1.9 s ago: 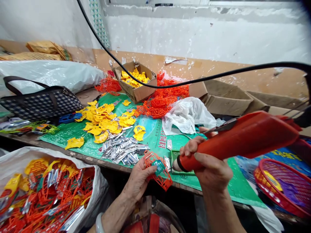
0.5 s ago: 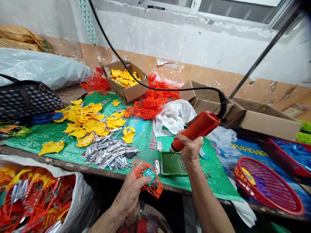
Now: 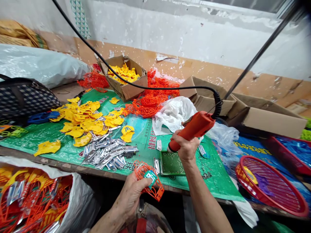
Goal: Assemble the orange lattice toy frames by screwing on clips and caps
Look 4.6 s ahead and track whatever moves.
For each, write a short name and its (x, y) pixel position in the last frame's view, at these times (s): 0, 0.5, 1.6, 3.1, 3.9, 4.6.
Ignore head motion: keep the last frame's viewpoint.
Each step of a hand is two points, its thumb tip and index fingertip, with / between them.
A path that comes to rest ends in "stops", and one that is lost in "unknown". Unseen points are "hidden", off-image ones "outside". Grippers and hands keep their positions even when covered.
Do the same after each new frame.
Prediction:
red electric screwdriver: (193, 130) (191, 130) (219, 149) (203, 152) (195, 131) (194, 131)
right hand: (173, 135)/(176, 134) (172, 136)/(175, 134) (177, 162)/(187, 142) (166, 167)/(174, 147) (174, 138)/(177, 136) (173, 138)/(176, 137)

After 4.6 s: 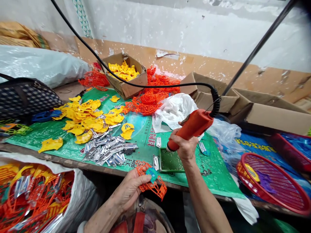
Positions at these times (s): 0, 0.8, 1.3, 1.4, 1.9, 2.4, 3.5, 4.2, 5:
red electric screwdriver: (192, 128) (191, 129) (190, 129) (190, 129) (204, 132) hidden hidden hidden hidden
right hand: (171, 135)/(175, 134) (170, 135)/(174, 135) (169, 136)/(172, 135) (169, 136)/(172, 135) (180, 138)/(185, 131) (179, 163)/(187, 142) (171, 165)/(182, 141) (166, 164)/(177, 141) (168, 166)/(178, 142)

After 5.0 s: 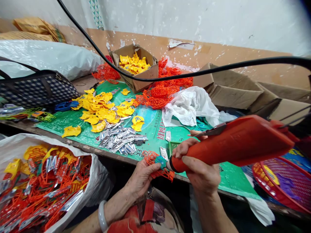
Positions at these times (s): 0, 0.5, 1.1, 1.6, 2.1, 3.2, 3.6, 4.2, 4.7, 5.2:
red electric screwdriver: (233, 145) (233, 157) (218, 132) (214, 137) (206, 126) (226, 86) stops
orange lattice frame with teal cap: (159, 166) (157, 168) (153, 167) (138, 182) (135, 194) (137, 169) (137, 160) (137, 155) (137, 163) (143, 162)
silver clip: (168, 136) (168, 136) (168, 136) (168, 136) (168, 136) (165, 132) (153, 139) (148, 146) (144, 153) (144, 167)
left hand: (163, 164)/(162, 157) (161, 165)/(162, 159) (154, 166)/(155, 158) (135, 186)/(137, 172) (132, 192)/(132, 182) (135, 169)/(135, 159) (134, 158)/(136, 151) (136, 155)/(141, 147) (135, 164)/(140, 155) (136, 169)/(143, 156)
right hand: (182, 156)/(193, 134) (180, 163)/(191, 141) (187, 139)/(191, 137) (188, 137)/(199, 133) (185, 127)/(194, 124) (164, 132)/(167, 128) (151, 141)/(155, 144) (152, 148)/(146, 147) (146, 157)/(145, 154) (147, 169)/(146, 158)

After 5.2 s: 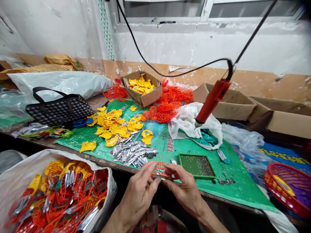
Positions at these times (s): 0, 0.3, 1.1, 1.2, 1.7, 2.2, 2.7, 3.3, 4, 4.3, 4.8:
red electric screwdriver: (212, 102) (212, 102) (212, 102) (212, 102) (212, 102) (212, 102) (212, 102) (212, 102) (213, 113) (220, 117) (213, 125)
orange lattice frame with teal cap: (161, 172) (165, 172) (172, 179) (171, 179) (175, 178) (175, 181) (179, 220) (179, 219) (168, 188) (168, 177) (169, 173)
silver clip: (162, 177) (167, 182) (173, 197) (173, 197) (174, 194) (177, 198) (179, 229) (180, 204) (168, 179) (167, 174) (167, 171)
left hand: (155, 178)/(160, 167) (165, 184)/(174, 180) (163, 199)/(177, 191) (163, 197)/(177, 190) (165, 196)/(174, 184) (166, 198)/(178, 194) (175, 229)/outside (180, 214)/(182, 218) (173, 181)/(176, 182) (171, 177)/(174, 176) (170, 172)/(173, 168)
right hand: (164, 179)/(163, 168) (172, 182)/(170, 178) (183, 198)/(181, 197) (182, 197)/(180, 195) (182, 194)/(179, 190) (183, 197)/(180, 195) outside (182, 207)/(181, 188) (199, 116)/(200, 105) (196, 123)/(198, 115) (192, 133)/(195, 128)

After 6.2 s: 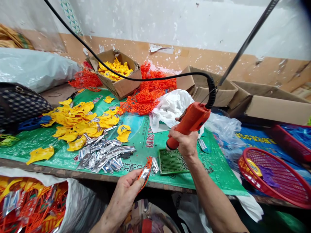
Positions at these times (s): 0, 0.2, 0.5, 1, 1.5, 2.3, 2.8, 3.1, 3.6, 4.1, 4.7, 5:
red electric screwdriver: (190, 124) (189, 125) (191, 125) (235, 144) hidden hidden (219, 181) (233, 163) (189, 129) (188, 128) (186, 127) (195, 125)
orange lattice frame with teal cap: (145, 173) (145, 174) (144, 176) (148, 180) (145, 183) (146, 186) (143, 193) (141, 185) (142, 175) (145, 174) (147, 174) (148, 174)
silver clip: (144, 174) (144, 173) (143, 171) (148, 177) (145, 180) (145, 183) (145, 184) (142, 176) (138, 171) (141, 171) (143, 170) (145, 171)
left hand: (146, 176)/(151, 170) (146, 176)/(151, 169) (146, 175)/(149, 168) (151, 182)/(156, 178) (151, 187)/(156, 181) (152, 187)/(157, 183) (151, 189)/(154, 183) (147, 178)/(149, 170) (141, 169)/(140, 172) (144, 168)/(145, 171) (145, 167)/(143, 173) (147, 166)/(142, 173)
right hand: (170, 131)/(174, 126) (169, 132)/(173, 128) (170, 131)/(174, 127) (183, 146)/(190, 119) (164, 174)/(176, 139) (164, 171)/(170, 159) (159, 173)/(165, 148) (175, 153)/(184, 128) (170, 132)/(174, 130) (169, 134)/(173, 133) (167, 133)/(171, 131) (173, 129)/(178, 126)

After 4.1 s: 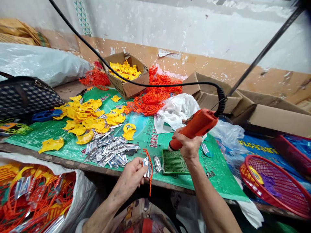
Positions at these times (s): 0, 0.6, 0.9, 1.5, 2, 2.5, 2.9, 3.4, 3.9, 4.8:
red electric screwdriver: (195, 128) (193, 128) (204, 124) (209, 137) (205, 137) (203, 138) (197, 139) (204, 146) (207, 150) hidden
orange lattice frame with teal cap: (150, 171) (151, 171) (152, 171) (152, 174) (152, 174) (152, 175) (152, 175) (150, 176) (144, 187) (111, 201)
silver clip: (146, 167) (148, 167) (149, 168) (152, 169) (152, 169) (152, 170) (152, 169) (151, 168) (140, 181) (109, 209)
left hand: (149, 165)/(149, 168) (150, 164)/(147, 170) (151, 163)/(147, 169) (154, 164)/(151, 170) (154, 165)/(152, 170) (154, 165)/(152, 169) (156, 165)/(152, 170) (155, 165)/(152, 170) (144, 178)/(142, 178) (92, 188)/(116, 187)
right hand: (174, 134)/(178, 133) (173, 133)/(177, 132) (180, 130)/(185, 127) (167, 155)/(172, 144) (164, 155)/(166, 152) (160, 158)/(162, 154) (157, 157)/(160, 145) (165, 160)/(170, 145) (176, 155)/(181, 152) unknown

